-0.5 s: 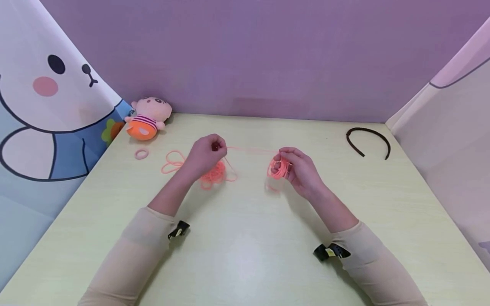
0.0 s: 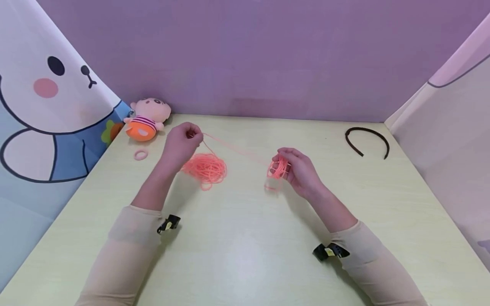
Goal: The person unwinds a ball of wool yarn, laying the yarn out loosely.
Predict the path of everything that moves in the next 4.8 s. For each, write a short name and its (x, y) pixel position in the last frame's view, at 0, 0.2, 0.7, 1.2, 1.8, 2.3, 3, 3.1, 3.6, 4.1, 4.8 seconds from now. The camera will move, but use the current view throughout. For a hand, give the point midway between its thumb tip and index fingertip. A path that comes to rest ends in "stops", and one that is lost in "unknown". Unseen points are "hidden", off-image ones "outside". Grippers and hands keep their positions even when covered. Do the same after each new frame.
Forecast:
coral pink wool yarn: (278, 168) (278, 168) (278, 166) (267, 175) (266, 178) (270, 174) (275, 168) (276, 167) (276, 165) (275, 168) (266, 176)
left hand: (198, 135) (188, 132) (169, 125) (229, 153) (247, 173) (235, 152) (231, 149) (230, 149) (213, 143) (191, 131) (254, 172)
right hand: (278, 152) (278, 152) (281, 151) (268, 161) (265, 164) (266, 161) (275, 154) (276, 153) (277, 151) (274, 155) (266, 165)

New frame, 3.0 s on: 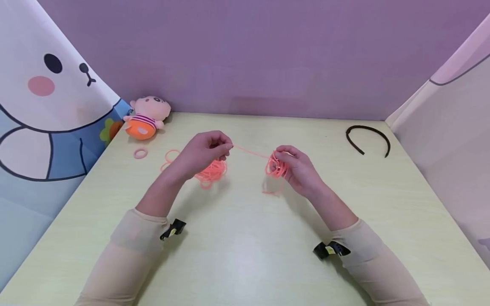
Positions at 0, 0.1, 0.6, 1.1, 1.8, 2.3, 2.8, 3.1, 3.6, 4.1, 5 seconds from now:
coral pink wool yarn: (276, 167) (276, 166) (276, 164) (275, 166) (267, 175) (266, 174) (269, 174) (271, 169) (278, 163) (282, 156) (280, 158)
left hand: (230, 148) (230, 147) (213, 142) (191, 129) (254, 171) (241, 155) (244, 155) (238, 149) (231, 144) (224, 141) (205, 147)
right hand: (275, 153) (276, 152) (277, 150) (274, 154) (266, 163) (264, 163) (264, 163) (268, 158) (279, 149) (288, 142) (284, 145)

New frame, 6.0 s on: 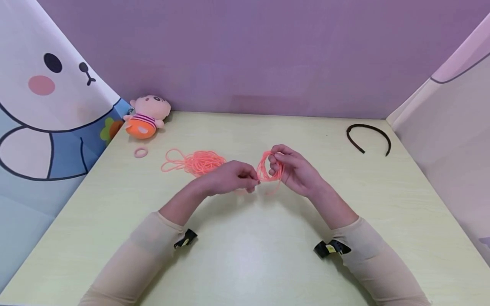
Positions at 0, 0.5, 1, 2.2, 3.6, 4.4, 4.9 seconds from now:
left hand: (256, 183) (233, 154) (223, 141) (216, 143) (226, 150) (194, 133) (243, 161)
right hand: (272, 153) (271, 156) (269, 157) (267, 160) (272, 154) (272, 155) (265, 165)

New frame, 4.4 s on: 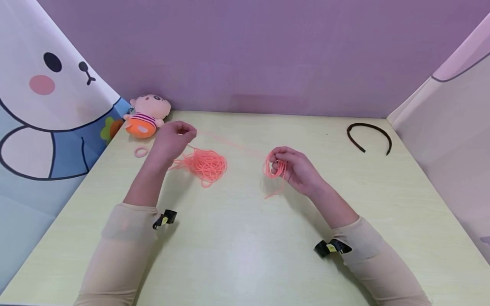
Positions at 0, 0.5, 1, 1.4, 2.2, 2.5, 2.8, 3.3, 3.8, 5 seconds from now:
coral pink wool yarn: (275, 167) (268, 173) (267, 175) (268, 172) (272, 167) (272, 166) (275, 167) (268, 171) (268, 171) (278, 165)
left hand: (194, 132) (243, 160) (249, 171) (242, 159) (226, 149) (212, 143) (195, 133) (235, 154) (249, 168) (220, 152)
right hand: (273, 154) (265, 164) (265, 165) (265, 160) (270, 156) (272, 153) (272, 154) (267, 161) (268, 159) (276, 151)

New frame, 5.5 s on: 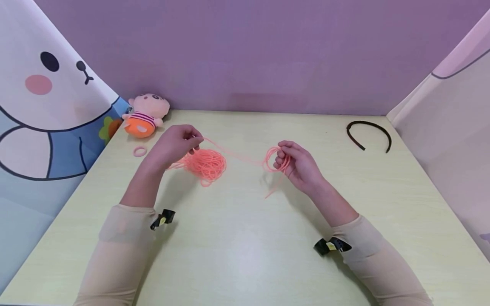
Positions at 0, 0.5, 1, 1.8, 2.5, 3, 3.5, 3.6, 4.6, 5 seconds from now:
coral pink wool yarn: (277, 160) (270, 167) (268, 168) (268, 167) (266, 164) (276, 169) (272, 172) (271, 173) (272, 172) (268, 169)
left hand: (200, 140) (243, 164) (247, 174) (227, 153) (205, 137) (183, 127) (234, 151) (248, 163) (226, 151) (207, 139)
right hand: (279, 145) (271, 154) (271, 155) (269, 154) (271, 154) (271, 154) (266, 158) (265, 161) stops

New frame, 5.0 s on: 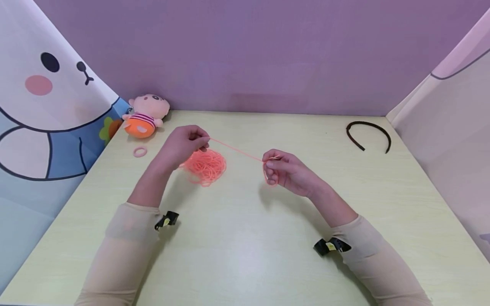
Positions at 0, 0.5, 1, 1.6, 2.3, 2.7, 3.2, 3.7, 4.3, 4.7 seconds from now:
left hand: (206, 139) (187, 129) (189, 130) (252, 165) (237, 156) (224, 146) (206, 134) (185, 126) (252, 163) (260, 172)

